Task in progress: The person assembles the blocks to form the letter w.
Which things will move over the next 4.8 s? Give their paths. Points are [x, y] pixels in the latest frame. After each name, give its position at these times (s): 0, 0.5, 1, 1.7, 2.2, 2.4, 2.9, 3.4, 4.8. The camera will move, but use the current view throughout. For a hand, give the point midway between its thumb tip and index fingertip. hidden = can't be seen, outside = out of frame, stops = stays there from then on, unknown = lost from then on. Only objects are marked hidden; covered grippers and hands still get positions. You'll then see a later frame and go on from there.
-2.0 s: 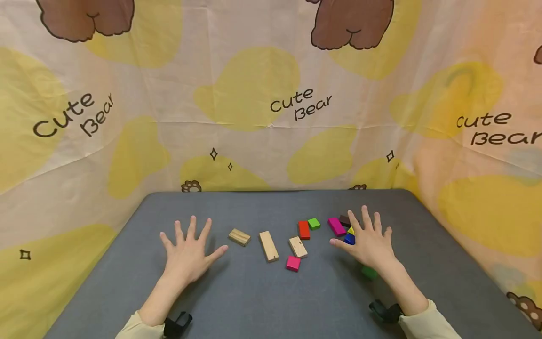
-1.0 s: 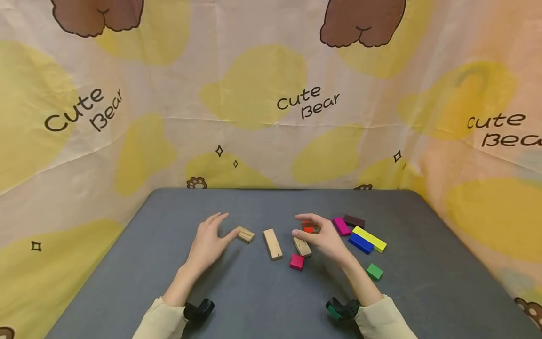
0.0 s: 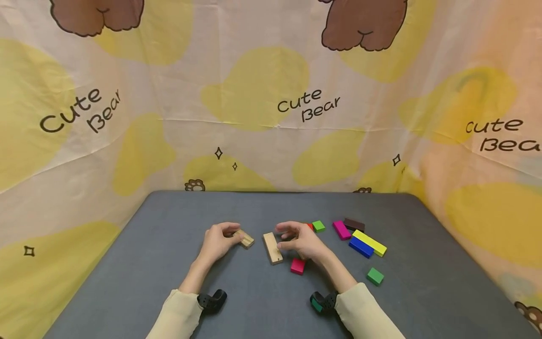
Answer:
long pale wooden block: [273, 248] [273, 248] [273, 248] [273, 250] [266, 259] [264, 261] [260, 262] [257, 264] [255, 266]
right hand: [273, 237] [271, 236] [271, 239] [269, 243] [262, 253] [260, 254] [258, 258] [258, 261] [256, 262]

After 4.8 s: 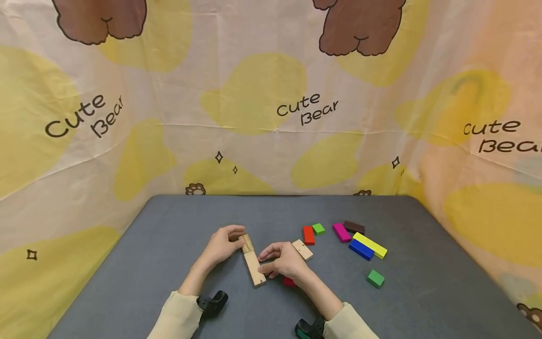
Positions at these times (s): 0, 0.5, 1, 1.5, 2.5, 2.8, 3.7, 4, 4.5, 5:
pink square block: [289, 281] [289, 281] [289, 281] [289, 281] [288, 280] [289, 280] [290, 282] [286, 284] [276, 287] [272, 288]
left hand: [242, 234] [244, 245] [246, 254] stops
right hand: [255, 265] [256, 260] [257, 259] [271, 255] [288, 271] [290, 276] [290, 280] [285, 282] [276, 286] [273, 288]

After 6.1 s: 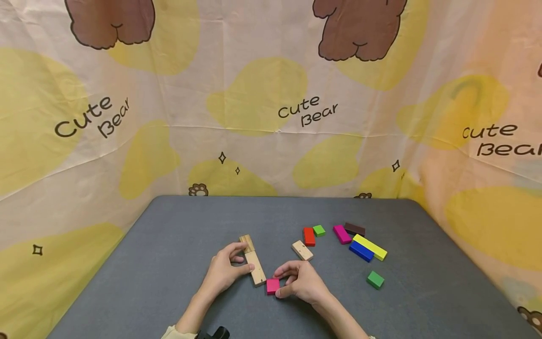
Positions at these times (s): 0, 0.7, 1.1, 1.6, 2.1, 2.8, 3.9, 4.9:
right hand: [273, 288] [274, 288] [278, 281] [288, 269] [303, 244] [300, 249] [298, 255] [298, 256]

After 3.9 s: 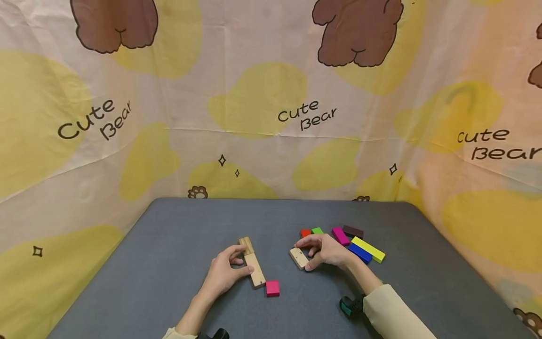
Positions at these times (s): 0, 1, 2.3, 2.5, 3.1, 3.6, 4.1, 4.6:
short pale wooden block with knots: [299, 258] [299, 259] [286, 271] stops
right hand: [298, 257] [297, 258] [284, 272] stops

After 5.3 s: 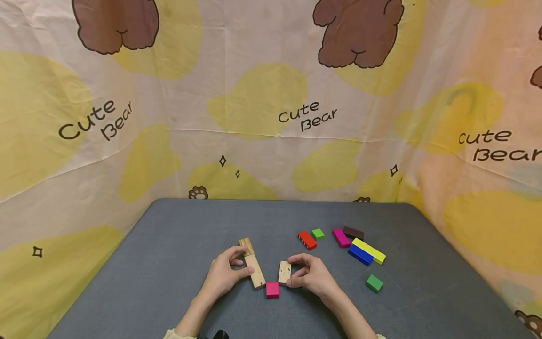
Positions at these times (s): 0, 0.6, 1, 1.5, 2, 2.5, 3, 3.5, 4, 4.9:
red rectangular block: [307, 240] [307, 240] [307, 240] [306, 240] [302, 241] [303, 241] [301, 244] [300, 246] [298, 248] [292, 248]
right hand: [283, 273] [286, 265] [301, 243] [305, 237] [301, 241] [301, 240] [300, 243] [298, 245] [297, 247] [289, 247]

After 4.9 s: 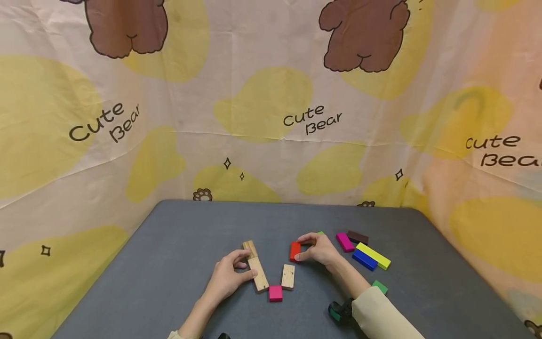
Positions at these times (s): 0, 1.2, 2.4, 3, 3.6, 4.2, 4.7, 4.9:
right hand: [293, 250] [289, 252] [288, 253] [288, 252] [291, 248] [316, 229] [318, 234] [318, 236]

